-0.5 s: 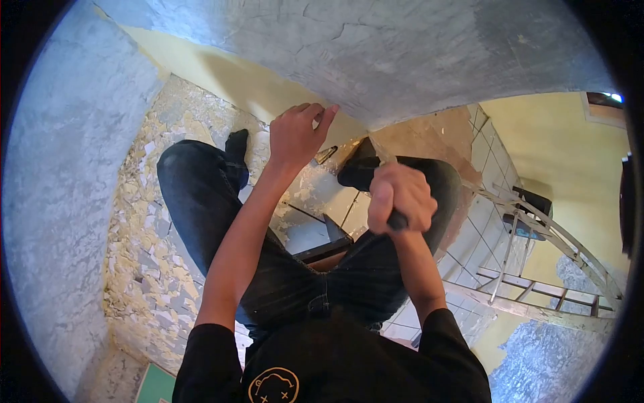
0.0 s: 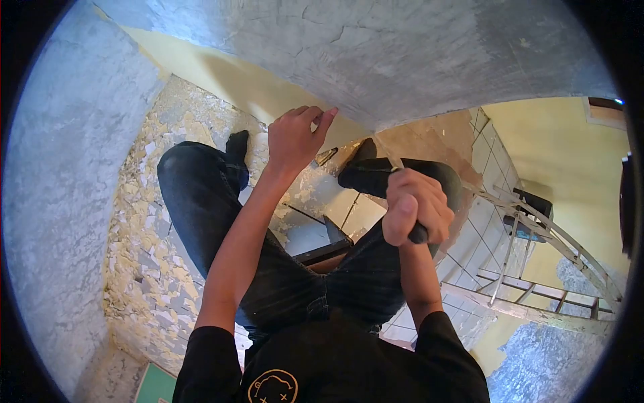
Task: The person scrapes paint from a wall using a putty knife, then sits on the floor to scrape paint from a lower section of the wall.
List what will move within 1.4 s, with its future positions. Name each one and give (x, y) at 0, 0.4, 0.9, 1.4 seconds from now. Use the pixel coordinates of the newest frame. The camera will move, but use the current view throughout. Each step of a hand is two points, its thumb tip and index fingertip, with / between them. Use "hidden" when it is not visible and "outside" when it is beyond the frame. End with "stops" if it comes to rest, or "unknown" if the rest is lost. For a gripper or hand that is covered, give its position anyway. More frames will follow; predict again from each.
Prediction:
right hand: (400, 179)/(395, 195) (412, 171)/(401, 187) (398, 172)/(391, 187) (398, 162)/(391, 180)

